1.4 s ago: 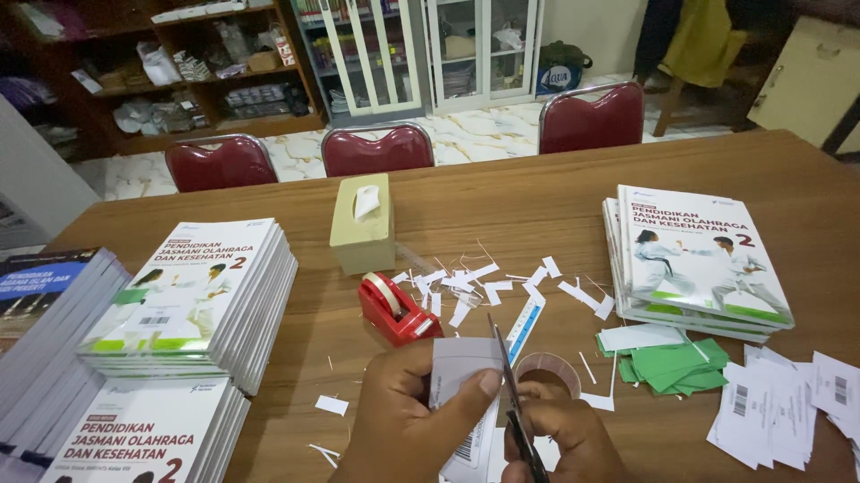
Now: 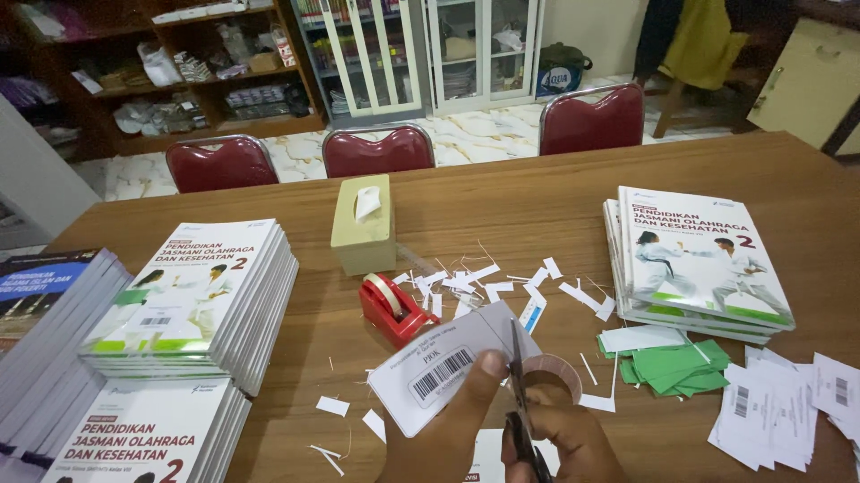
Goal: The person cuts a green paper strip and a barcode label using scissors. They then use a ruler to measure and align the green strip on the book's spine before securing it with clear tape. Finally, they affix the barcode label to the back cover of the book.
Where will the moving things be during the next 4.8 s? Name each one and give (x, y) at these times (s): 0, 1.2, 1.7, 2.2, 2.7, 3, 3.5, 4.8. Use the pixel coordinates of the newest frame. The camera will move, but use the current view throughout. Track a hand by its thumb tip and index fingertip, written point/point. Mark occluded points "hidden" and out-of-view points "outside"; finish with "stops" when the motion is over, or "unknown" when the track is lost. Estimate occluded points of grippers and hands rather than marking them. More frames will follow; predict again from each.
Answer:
black-handled scissors: (520, 409) (528, 411) (517, 407) (515, 407) (512, 407) (513, 406) (515, 400) (534, 325)
white barcode label: (443, 368) (452, 373) (438, 369) (435, 368) (431, 370) (434, 374) (417, 361) (479, 394)
left hand: (491, 369)/(476, 350) (500, 373)/(490, 359) (484, 371)/(485, 359) (483, 367)/(481, 360) (478, 368)/(479, 359) (483, 366)/(487, 363) (465, 358)/(466, 362) (503, 411)/(500, 392)
right hand: (506, 465)/(515, 469) (508, 461)/(516, 465) (509, 470)/(517, 467) (503, 475)/(517, 471) (503, 468)/(523, 470) (501, 471)/(517, 471) (503, 470)/(517, 462) (542, 389)/(542, 357)

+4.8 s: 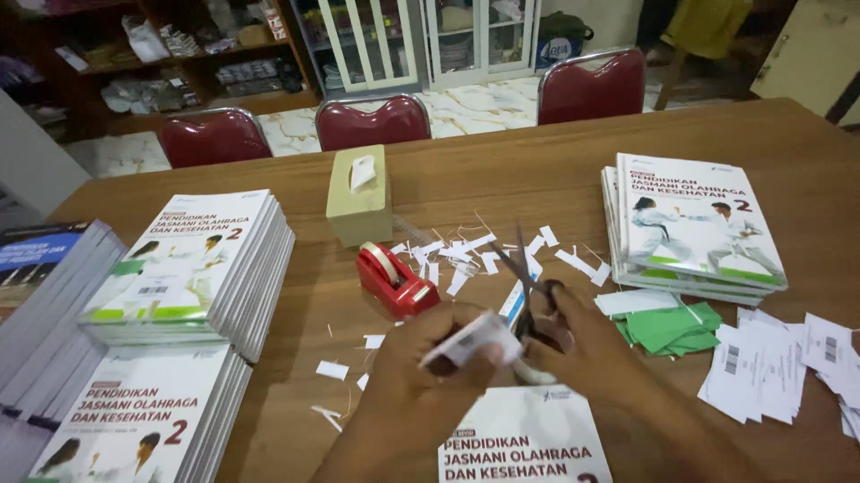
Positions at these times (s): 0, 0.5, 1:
black-handled scissors: (527, 284) (578, 309) (625, 372)
white barcode label: (470, 342) outside outside
left hand: (493, 355)/(491, 340) outside outside
right hand: (533, 346)/(534, 315) (590, 347)/(597, 329) (625, 392)/(645, 393)

